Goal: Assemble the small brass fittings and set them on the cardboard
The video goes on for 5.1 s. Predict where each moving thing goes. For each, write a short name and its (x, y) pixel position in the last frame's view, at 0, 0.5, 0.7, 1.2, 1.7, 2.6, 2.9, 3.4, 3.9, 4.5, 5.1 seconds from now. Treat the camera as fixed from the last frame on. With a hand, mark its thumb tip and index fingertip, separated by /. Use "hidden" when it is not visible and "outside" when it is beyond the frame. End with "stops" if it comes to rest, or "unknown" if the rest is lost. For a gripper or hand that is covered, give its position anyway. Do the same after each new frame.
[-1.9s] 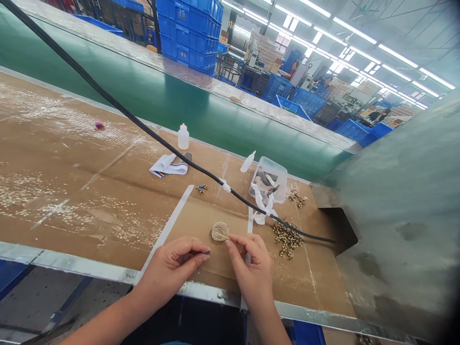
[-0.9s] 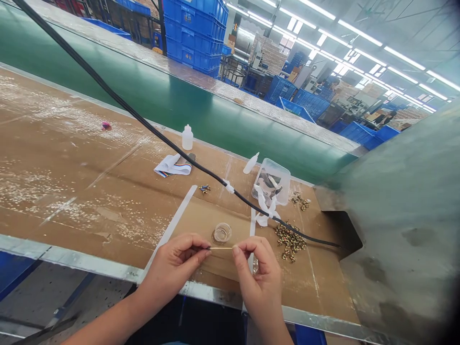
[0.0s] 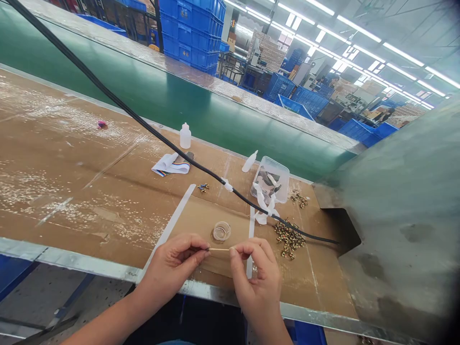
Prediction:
wooden toothpick: (220, 249) (232, 233) (228, 232) stops
small blue insert: (207, 249) (207, 249) (210, 249) (210, 251) (211, 253) (212, 255) (213, 255) (215, 259) (215, 261) (216, 262) (216, 265)
small brass fitting: hidden hidden hidden hidden hidden (265, 254) (260, 256) (234, 262) (222, 264) stops
left hand: (206, 252)/(208, 251) (206, 252)/(208, 250) (207, 253)/(209, 249) (207, 261)/(206, 249) (208, 262)/(207, 251) (211, 262)/(210, 254) (212, 262)/(211, 254) (210, 261)/(216, 262) (211, 261)/(216, 261) (210, 262)/(217, 263) (207, 265)/(216, 267)
right hand: (237, 253)/(234, 258) (246, 238)/(243, 242) (238, 235)/(235, 238) (292, 254)/(289, 254) (288, 255)/(282, 253) (264, 260)/(265, 252) (260, 261)/(260, 251) (238, 265)/(237, 263) (225, 266)/(225, 266) (223, 266)/(221, 268) (223, 269)/(221, 274)

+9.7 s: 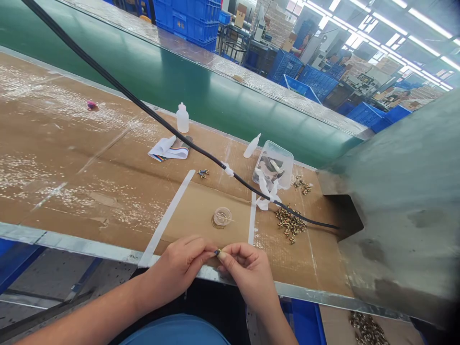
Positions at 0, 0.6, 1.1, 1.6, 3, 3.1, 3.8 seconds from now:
left hand: (208, 251)/(215, 255) (208, 251)/(215, 256) (209, 252)/(217, 255) (209, 251)/(217, 255) (210, 252)/(218, 256) (209, 252)/(218, 256) (218, 249)/(220, 259)

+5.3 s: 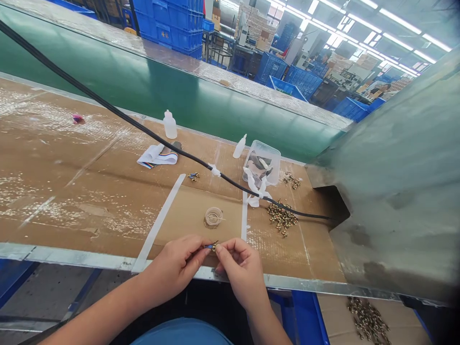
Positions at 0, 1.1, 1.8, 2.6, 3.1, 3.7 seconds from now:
left hand: (207, 250)/(212, 254) (209, 249)/(202, 267) (208, 249)/(198, 266) (211, 247)/(204, 268) (207, 250)/(209, 257) (206, 251)/(208, 262)
right hand: (217, 245)/(218, 255) (216, 250)/(213, 255) (216, 250)/(213, 255) (220, 256)/(217, 252) (220, 252)/(217, 253) (218, 252)/(215, 257)

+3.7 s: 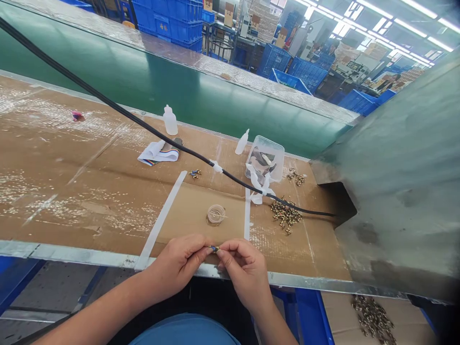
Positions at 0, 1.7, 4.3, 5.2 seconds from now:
small blue insert: (213, 248) (200, 170) (199, 184) (199, 184)
small brass fitting: (216, 249) (203, 170) (202, 182) (202, 182)
left hand: (208, 249)/(211, 260) (201, 171)/(201, 171) (193, 230)/(197, 224) (214, 243)/(217, 240)

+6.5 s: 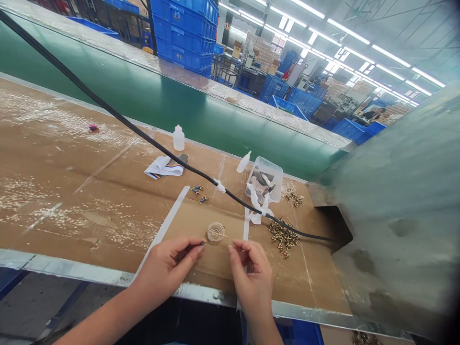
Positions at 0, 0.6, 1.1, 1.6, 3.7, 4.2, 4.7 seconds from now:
wooden toothpick: (219, 235) (219, 238) (216, 247) (214, 248) (220, 235) stops
small blue insert: (203, 243) (202, 245) (203, 247) (204, 249) (204, 246) (214, 261) (214, 265)
small brass fitting: hidden hidden hidden hidden hidden (288, 253) (225, 269)
left hand: (202, 252)/(207, 245) (198, 249)/(205, 243) (199, 251)/(207, 244) (200, 253)/(208, 249) (200, 257)/(202, 247) (210, 268)/(215, 265) (210, 268)/(219, 266)
right hand: (231, 251)/(230, 246) (230, 241)/(226, 244) (233, 250)/(230, 256) (229, 249)/(226, 253) (277, 246)/(273, 245) (290, 258)/(286, 256) (228, 273)/(227, 276)

